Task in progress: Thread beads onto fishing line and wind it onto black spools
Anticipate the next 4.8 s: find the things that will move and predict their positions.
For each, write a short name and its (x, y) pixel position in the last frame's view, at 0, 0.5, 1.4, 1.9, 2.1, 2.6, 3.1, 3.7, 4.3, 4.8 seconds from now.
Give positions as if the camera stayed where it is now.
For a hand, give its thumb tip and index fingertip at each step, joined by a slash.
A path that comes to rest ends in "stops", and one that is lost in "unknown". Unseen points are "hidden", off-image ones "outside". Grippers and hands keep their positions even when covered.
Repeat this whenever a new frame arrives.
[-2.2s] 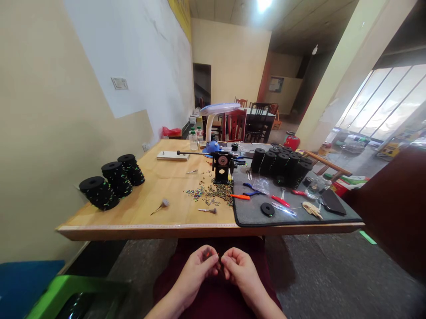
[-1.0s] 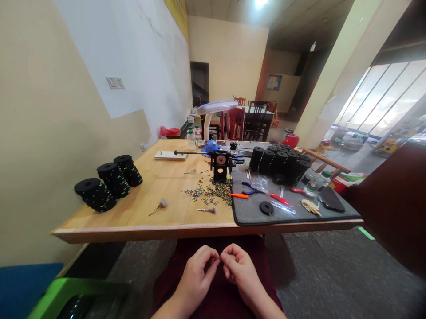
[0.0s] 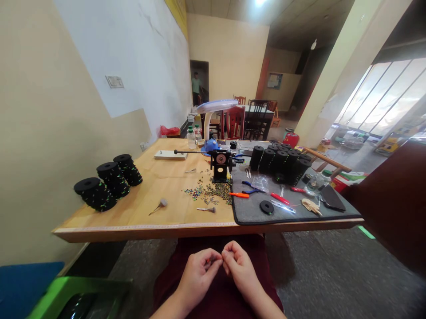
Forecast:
dark gray bead bunch on wire stem: (209, 209) (209, 209) (209, 209) (209, 209) (209, 209) (209, 209) (211, 228) (216, 253) (209, 253) (208, 250)
brown bead bunch on wire stem: (209, 263) hidden hidden hidden hidden hidden (185, 212) stops
left hand: (222, 260)/(223, 267) (210, 240)/(214, 245) (219, 244)/(216, 251) (216, 240)/(214, 249) (204, 224)/(204, 229) (203, 211)/(207, 201) (214, 229)/(214, 229) (223, 254)/(216, 258) (219, 251)/(215, 255) (218, 249)/(214, 254)
right hand: (222, 249)/(225, 257) (224, 265)/(226, 269) (222, 257)/(224, 262) (210, 246)/(211, 247) (214, 239)/(219, 246) (225, 237)/(228, 245) (229, 239)/(231, 246) (218, 247)/(223, 254) (218, 249)/(223, 259) (215, 254)/(221, 265)

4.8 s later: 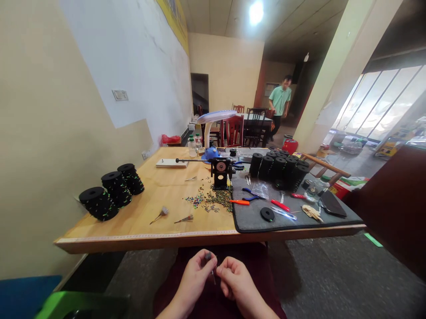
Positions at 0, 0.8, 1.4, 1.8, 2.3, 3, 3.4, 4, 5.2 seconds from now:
dark gray bead bunch on wire stem: (209, 259) (215, 264) (213, 262) (209, 258) (198, 247) (204, 253) (208, 253) (205, 218) (203, 218)
left hand: (219, 258)/(215, 263) (221, 264)/(219, 272) (220, 265)/(221, 271) (219, 264)/(220, 262) (206, 245)/(208, 246) (220, 250)/(220, 256) (221, 251)/(219, 261) (208, 222)/(208, 222) (221, 251)/(217, 250)
right hand: (216, 263)/(222, 274) (220, 256)/(223, 263) (223, 253)/(227, 263) (219, 266)/(223, 268) (230, 271)/(230, 271) (223, 262)/(227, 267) (220, 253)/(217, 250) (232, 243)/(235, 252) (225, 253)/(228, 263)

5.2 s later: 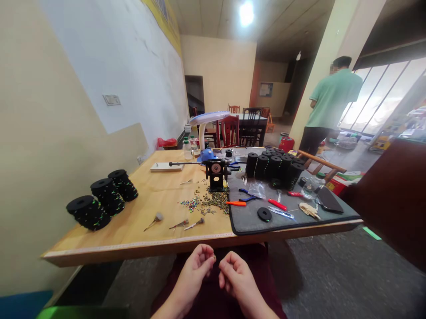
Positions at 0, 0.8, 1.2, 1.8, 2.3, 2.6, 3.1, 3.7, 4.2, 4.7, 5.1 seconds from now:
left hand: (216, 256)/(213, 255) (217, 259)/(213, 257) (215, 256)/(210, 253) (215, 256)/(211, 254) (217, 257)/(212, 255) (217, 259)/(213, 255) (218, 263)/(217, 255) (210, 249)/(207, 258) (188, 240)/(184, 248) (215, 255)/(214, 268) (208, 254)/(206, 266)
right hand: (220, 258)/(225, 268) (220, 255)/(222, 266) (219, 255)/(223, 266) (216, 259)/(222, 271) (216, 260)/(221, 271) (216, 259)/(222, 271) (216, 260)/(221, 270) (218, 268)/(217, 274) (237, 253)/(234, 257) (225, 258)/(219, 243) (211, 270)/(213, 278)

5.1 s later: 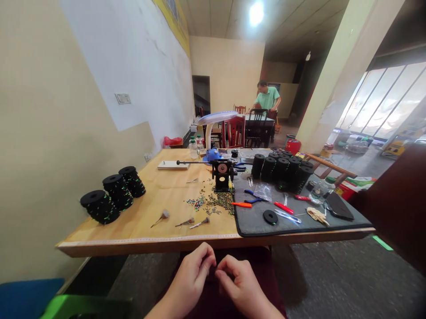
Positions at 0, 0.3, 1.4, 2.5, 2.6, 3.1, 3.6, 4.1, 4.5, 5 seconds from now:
dark gray bead bunch on wire stem: (203, 222) (205, 219) (221, 263) (223, 264) (223, 264) (219, 264) (214, 261) stops
left hand: (214, 254)/(212, 266) (203, 225)/(207, 216) (227, 262)/(221, 268) (228, 266)/(223, 274) (227, 266)/(223, 274) (227, 269)/(224, 270) (223, 261)/(220, 266) (222, 260)/(218, 266) (222, 260)/(218, 265) (225, 262)/(220, 268)
right hand: (217, 271)/(219, 279) (229, 252)/(233, 262) (223, 256)/(228, 265) (225, 258)/(228, 266) (225, 258)/(227, 266) (224, 258)/(228, 266) (223, 262)/(227, 274) (221, 265)/(225, 277) (221, 264)/(225, 276) (223, 260)/(226, 272)

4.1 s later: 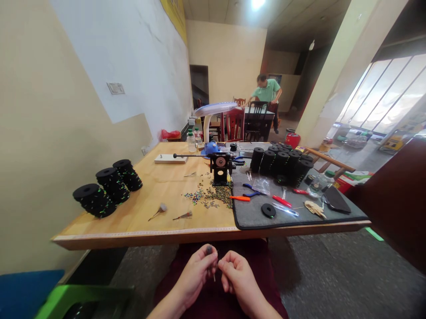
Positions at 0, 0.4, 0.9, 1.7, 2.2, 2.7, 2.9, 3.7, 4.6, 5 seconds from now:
dark gray bead bunch on wire stem: (210, 253) (210, 253) (212, 254) (214, 255) (214, 256) (207, 253) (208, 250) (203, 257) (211, 219) (211, 215)
left hand: (219, 252)/(215, 258) (220, 253)/(216, 258) (223, 254)/(218, 260) (224, 256)/(220, 263) (223, 261)/(220, 263) (221, 255)/(221, 258) (218, 250)/(219, 252) (218, 258)/(220, 256) (211, 224)/(216, 218) (186, 208)/(192, 201)
right hand: (218, 257)/(222, 268) (218, 257)/(222, 268) (220, 253)/(224, 264) (227, 246)/(227, 256) (226, 246)/(226, 256) (221, 253)/(223, 258) (221, 267)/(224, 269) (225, 258)/(227, 262) (226, 245)/(230, 253) (231, 244)/(232, 252)

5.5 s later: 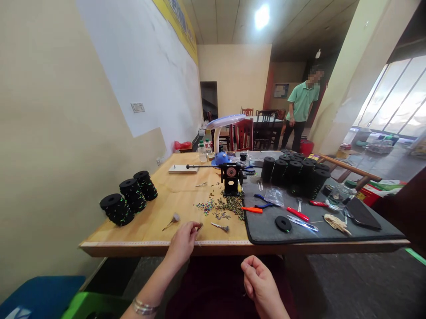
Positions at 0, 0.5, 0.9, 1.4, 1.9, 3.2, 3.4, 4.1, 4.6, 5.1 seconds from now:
brown bead bunch on wire stem: (198, 227) (230, 268) (228, 270) (230, 270) (233, 282) (231, 285) (231, 285) (231, 284) (231, 277) (227, 278)
left hand: (197, 233)/(201, 229) (233, 273)/(227, 276) (232, 273)/(227, 279) (236, 274)/(228, 279) (233, 269)/(229, 275) (235, 274)/(232, 281) (236, 274)/(233, 281) (237, 276)/(235, 284) (236, 280)/(233, 277) (233, 280)/(234, 283)
right hand: (243, 260)/(244, 270) (234, 264)/(237, 272) (231, 266)/(235, 275) (232, 267)/(236, 275) (234, 266)/(238, 277) (234, 265)/(236, 274) (233, 265)/(235, 275) (237, 263)/(239, 273) (241, 260)/(241, 271) (237, 263)/(240, 273)

